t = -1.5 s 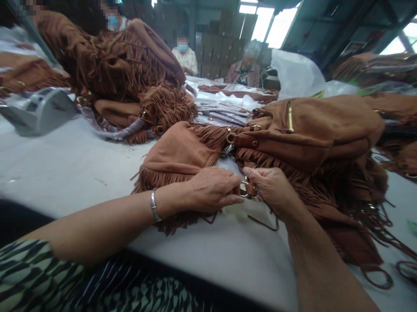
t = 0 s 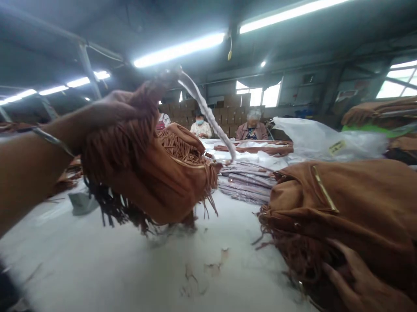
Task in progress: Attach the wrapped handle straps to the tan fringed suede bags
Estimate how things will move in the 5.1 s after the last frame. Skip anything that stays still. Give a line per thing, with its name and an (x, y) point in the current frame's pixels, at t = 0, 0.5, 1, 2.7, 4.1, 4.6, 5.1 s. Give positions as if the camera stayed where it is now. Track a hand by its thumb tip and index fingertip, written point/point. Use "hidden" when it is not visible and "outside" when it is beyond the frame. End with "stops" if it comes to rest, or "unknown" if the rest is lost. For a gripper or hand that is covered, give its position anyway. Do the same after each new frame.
tan fringed suede bag: (153, 173) (162, 155) (170, 139) stops
tan fringed suede bag: (355, 212) (355, 212) (352, 212) (178, 280) outside stops
plastic-wrapped handle strap: hidden hidden hidden hidden hidden (338, 260) outside

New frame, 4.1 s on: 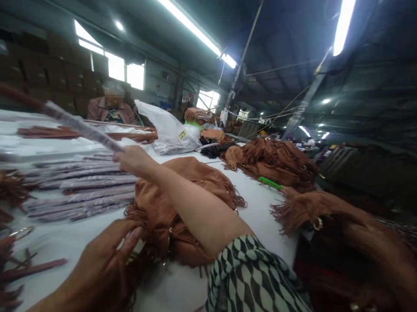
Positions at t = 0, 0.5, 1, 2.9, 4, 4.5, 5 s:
tan fringed suede bag: (13, 269) (13, 269) (13, 269) (13, 269) outside hidden hidden
plastic-wrapped handle strap: hidden (185, 215) (222, 237) (203, 299) (237, 288) (237, 288) (220, 265)

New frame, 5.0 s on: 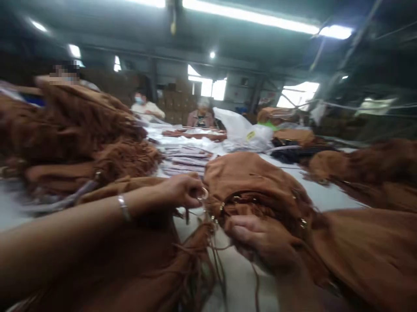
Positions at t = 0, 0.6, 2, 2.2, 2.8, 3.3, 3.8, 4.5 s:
tan fringed suede bag: (130, 251) (125, 264) (115, 282) (113, 283) stops
plastic-wrapped handle strap: (257, 251) (239, 255) (235, 251) (234, 252) (233, 253) (235, 259) (238, 259) (239, 267)
left hand: (204, 200)/(203, 193) (193, 221)/(193, 204) (189, 225)/(194, 215) (188, 223)/(195, 216) (185, 227)/(196, 223) (193, 228)/(196, 216) (187, 230)/(196, 224) (187, 233)/(196, 227)
right hand: (224, 220)/(225, 236) (206, 209)/(206, 223) (198, 206)/(200, 219) (199, 206)/(200, 220) (198, 210)/(202, 225) (199, 211)/(202, 223) (199, 214)/(204, 229) (199, 218)/(206, 234)

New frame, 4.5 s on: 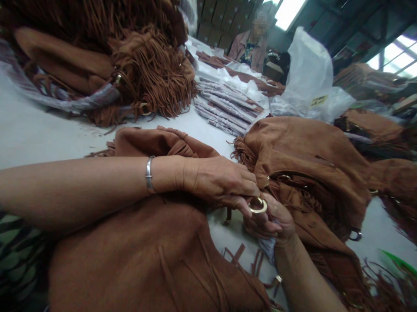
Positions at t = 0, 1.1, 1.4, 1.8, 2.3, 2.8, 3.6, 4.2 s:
tan fringed suede bag: (155, 238) (152, 235) (154, 234) (152, 238) (152, 237) (151, 236) (156, 232) (159, 209)
plastic-wrapped handle strap: (267, 247) (264, 240) (265, 240) (271, 248) (285, 252) (276, 248) (279, 252) (287, 224)
left hand: (250, 216)/(254, 206) (248, 212)/(249, 197) (248, 216)/(252, 203) (247, 219)/(247, 205) (245, 216)/(239, 204) (246, 211)/(243, 197) (247, 201)/(255, 188) (249, 162)/(250, 159)
right hand: (265, 201)/(262, 219) (256, 187)/(253, 203) (258, 189)/(253, 204) (260, 198)/(260, 217) (260, 205)/(259, 222) (259, 206)/(255, 219) (254, 194)/(250, 208) (275, 211)/(283, 218)

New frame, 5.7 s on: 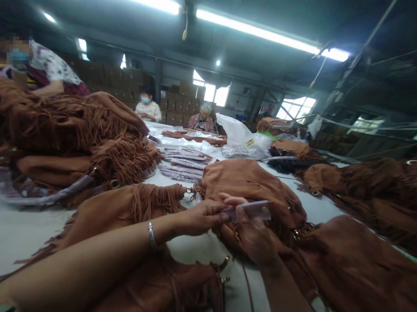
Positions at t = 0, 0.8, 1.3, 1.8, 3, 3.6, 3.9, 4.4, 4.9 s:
tan fringed suede bag: (130, 238) (130, 238) (130, 238) (130, 238) (106, 270) (95, 258) (95, 260) (96, 263) (92, 272)
plastic-wrapped handle strap: (241, 211) (232, 209) (228, 218) (228, 232) (204, 226) (185, 209) stops
left hand: (231, 215)/(228, 225) (231, 207)/(219, 211) (226, 201)/(231, 211) (230, 210)/(220, 221) (188, 244)/(189, 226) (168, 231)/(176, 232) (163, 241)/(177, 234) (163, 244)/(177, 241) (166, 265)/(172, 266)
right hand: (238, 204)/(227, 204) (229, 208)/(231, 211) unknown

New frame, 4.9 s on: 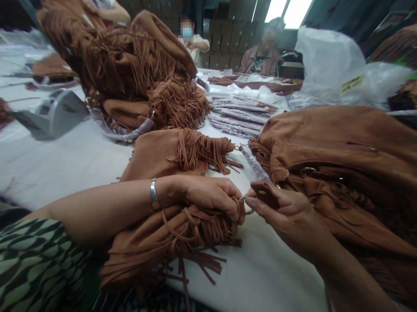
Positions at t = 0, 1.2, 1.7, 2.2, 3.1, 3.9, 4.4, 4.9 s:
tan fringed suede bag: (169, 204) (108, 148) (138, 177) (160, 198) (169, 204) (169, 206) (167, 200) (167, 197)
plastic-wrapped handle strap: (257, 168) hidden hidden hidden (260, 176) (260, 179) (262, 181) (262, 185)
left hand: (236, 220)/(242, 223) (208, 172)/(219, 177) unknown

